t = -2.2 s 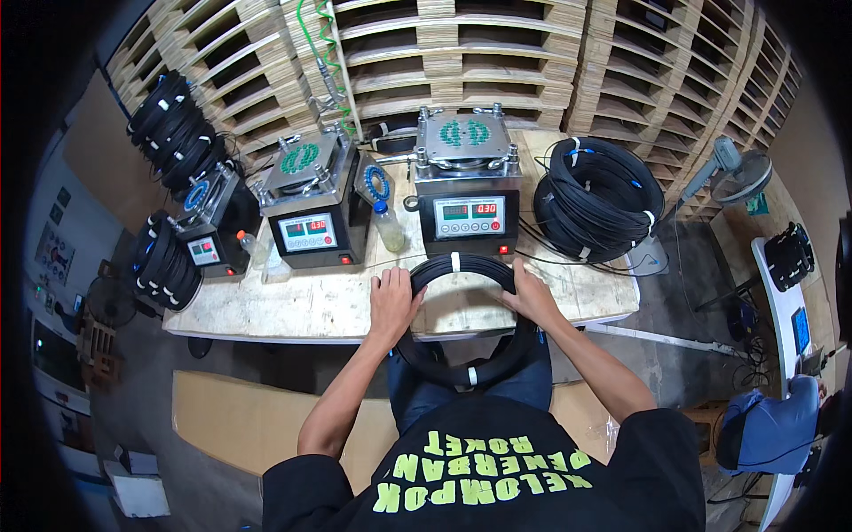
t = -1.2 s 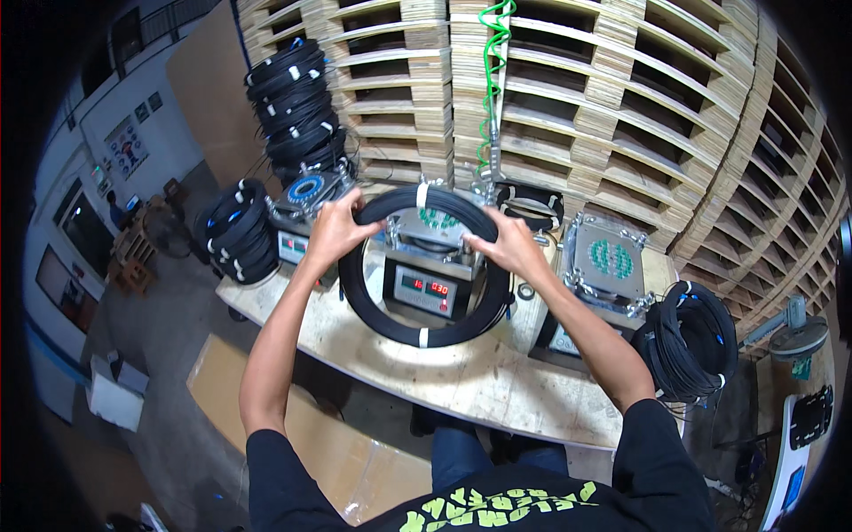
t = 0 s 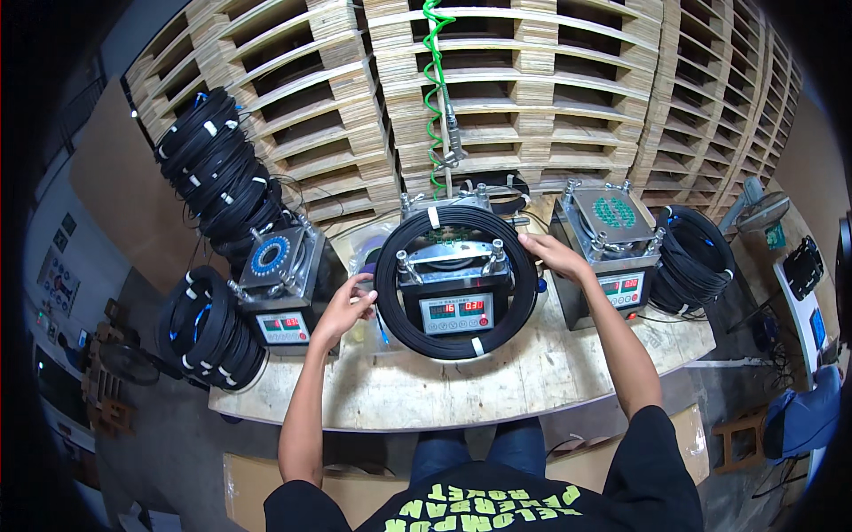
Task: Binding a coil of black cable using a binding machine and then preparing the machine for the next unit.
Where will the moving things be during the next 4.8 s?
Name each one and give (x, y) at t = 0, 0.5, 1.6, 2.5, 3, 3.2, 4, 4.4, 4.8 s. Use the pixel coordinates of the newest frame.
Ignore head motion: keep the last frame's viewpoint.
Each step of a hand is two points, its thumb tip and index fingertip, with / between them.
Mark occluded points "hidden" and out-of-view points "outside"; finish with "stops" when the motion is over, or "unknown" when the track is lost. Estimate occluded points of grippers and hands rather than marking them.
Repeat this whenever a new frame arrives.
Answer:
black cable coil with white tape and blue connectors: (457, 282) (457, 279) (457, 280) (438, 274) (445, 272) (448, 273) (454, 283) stops
left hand: (376, 296)/(373, 279) (365, 295)/(363, 269) (423, 202)/(421, 203) (408, 142)/(414, 123) (398, 123)/(400, 116) (411, 137)/(409, 132) (425, 206)/(421, 203) stops
right hand: (522, 236)/(515, 246) (528, 230)/(519, 238) (542, 182)/(541, 175) (472, 135)/(463, 104) (467, 123)/(461, 112) (453, 141)/(452, 136) (462, 201)/(469, 195) (461, 200)/(467, 195) (454, 205)/(453, 205)

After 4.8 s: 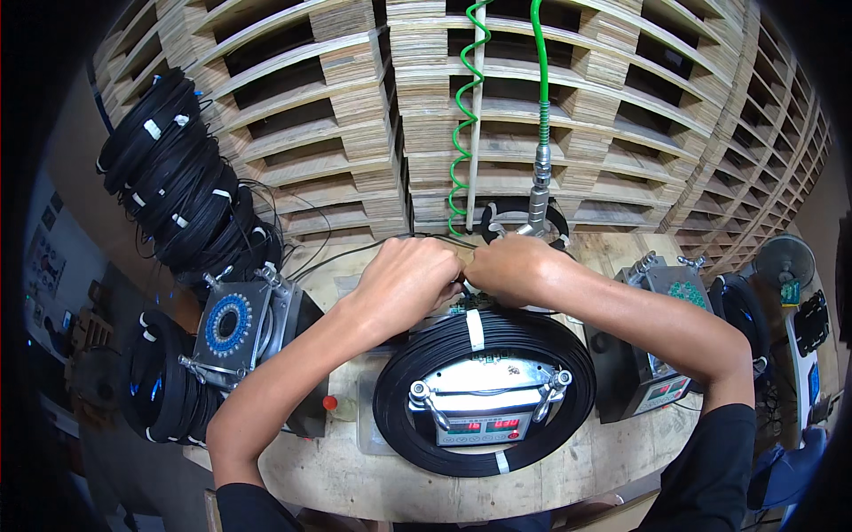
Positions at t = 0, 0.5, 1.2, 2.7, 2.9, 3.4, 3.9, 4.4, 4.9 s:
left hand: (451, 286)/(447, 274) (473, 286)/(470, 285) (445, 255)/(453, 257) (449, 285)/(486, 274) (452, 280)/(489, 267) (457, 255)/(459, 255) (428, 240)/(424, 239) (416, 241)/(416, 243) (401, 231)/(408, 247)
right hand: (498, 285)/(496, 282) (514, 279)/(521, 270) (558, 263)/(546, 265) (546, 237)/(534, 229) (544, 240)/(534, 225) (525, 273)/(547, 223) stops

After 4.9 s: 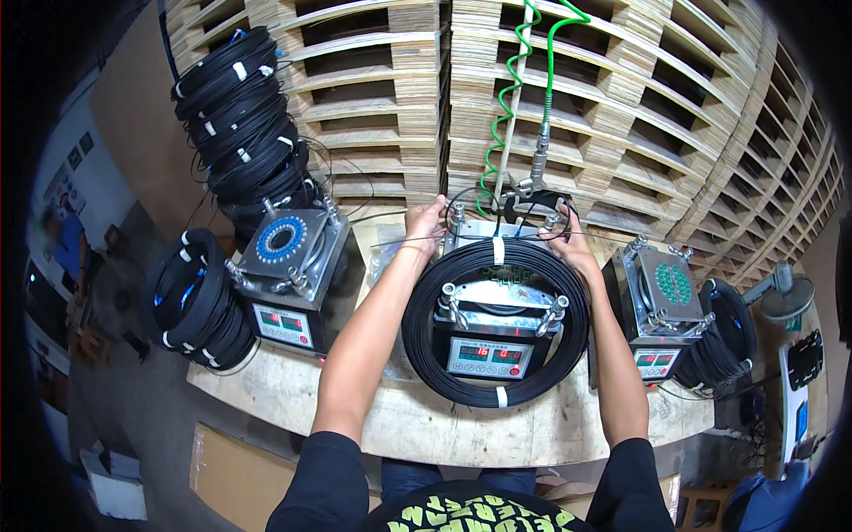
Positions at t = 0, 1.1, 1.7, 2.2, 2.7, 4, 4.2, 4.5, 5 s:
left hand: (439, 192)/(443, 207) (436, 194)/(439, 204) (473, 317)/(463, 293) (441, 307)/(440, 295) (431, 315)/(417, 303) (436, 302)/(415, 270) stops
right hand: (538, 235)/(556, 205) (535, 231)/(554, 205) (576, 286)/(577, 263) (556, 314)/(562, 289) (556, 312)/(561, 287) (583, 310)/(589, 299) (563, 328)/(577, 316) (571, 313)/(578, 315) (574, 324)/(578, 315)

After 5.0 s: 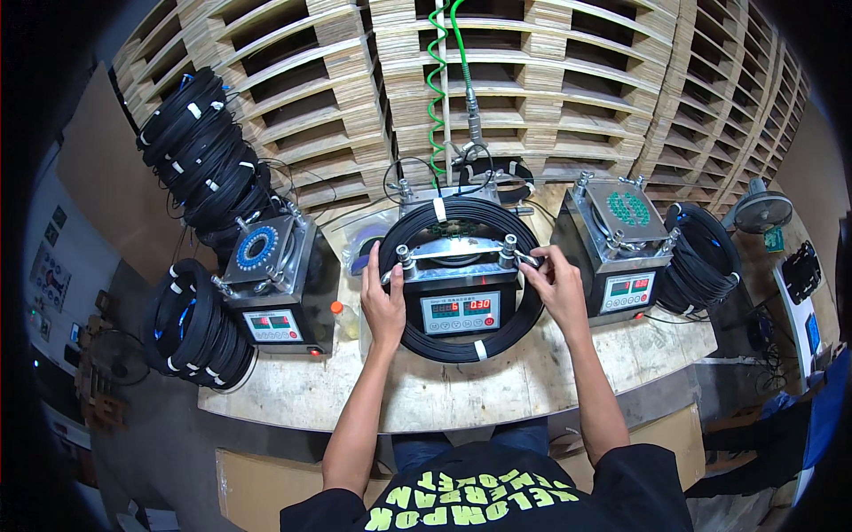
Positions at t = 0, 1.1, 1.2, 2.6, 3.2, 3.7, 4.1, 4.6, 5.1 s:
left hand: (399, 266)/(377, 244) (407, 266)/(381, 239) (408, 267)/(382, 238) (406, 312)/(372, 287) (369, 268)/(375, 255) (369, 267)/(368, 261) (386, 270)/(382, 275) (378, 180)/(393, 196) (400, 188)/(403, 187)
right hand: (533, 262)/(536, 254) (531, 223)/(517, 237) (530, 223)/(516, 237) (506, 310)/(536, 282) (544, 226)/(520, 234) (544, 238)/(543, 235) (533, 254)/(533, 257) (514, 172)/(506, 179) (506, 177)/(501, 183)

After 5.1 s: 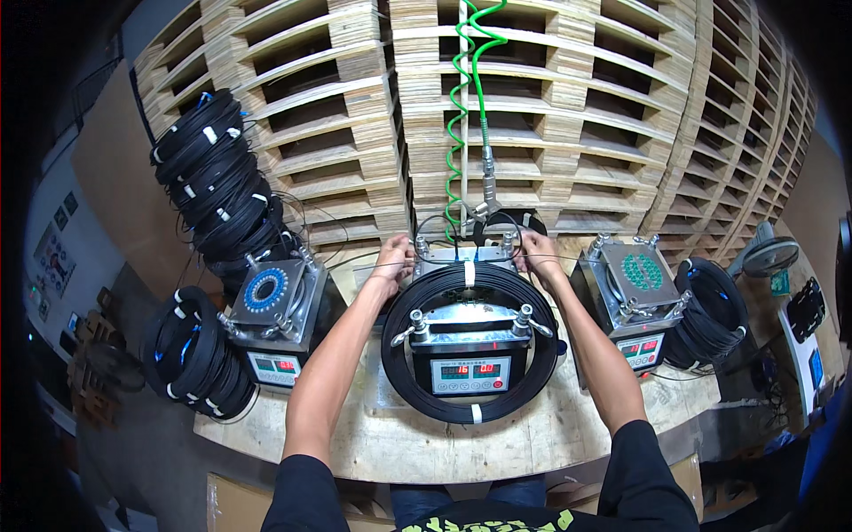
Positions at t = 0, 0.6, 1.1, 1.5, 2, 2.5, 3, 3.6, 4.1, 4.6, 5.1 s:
left hand: (408, 241)/(411, 239) (415, 259)/(425, 251) (425, 252)/(420, 242) (421, 253)/(408, 235) (414, 276)/(398, 246) (417, 256)/(404, 243) (423, 241)/(410, 244) (414, 242)/(401, 232) (425, 248)/(402, 225) (414, 244)/(396, 221) (427, 240)/(404, 229)
right hand: (515, 234)/(511, 240) (504, 254)/(496, 267) (497, 236)/(503, 258) (499, 241)/(511, 253) (509, 253)/(513, 259) (509, 240)/(511, 247) (503, 236)/(510, 241) (503, 240)/(505, 236) stops

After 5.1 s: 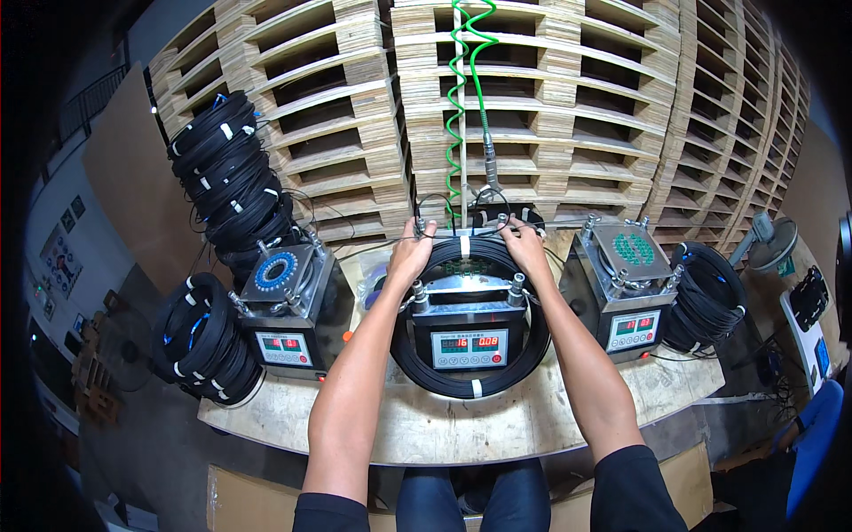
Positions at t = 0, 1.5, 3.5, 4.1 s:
left hand: (431, 223)/(409, 216) (425, 215)/(411, 220) (416, 242)/(414, 219) (419, 245)/(415, 221)
right hand: (500, 225)/(509, 219) (509, 209)/(509, 222) (515, 237)/(510, 214) (515, 233)/(502, 218)

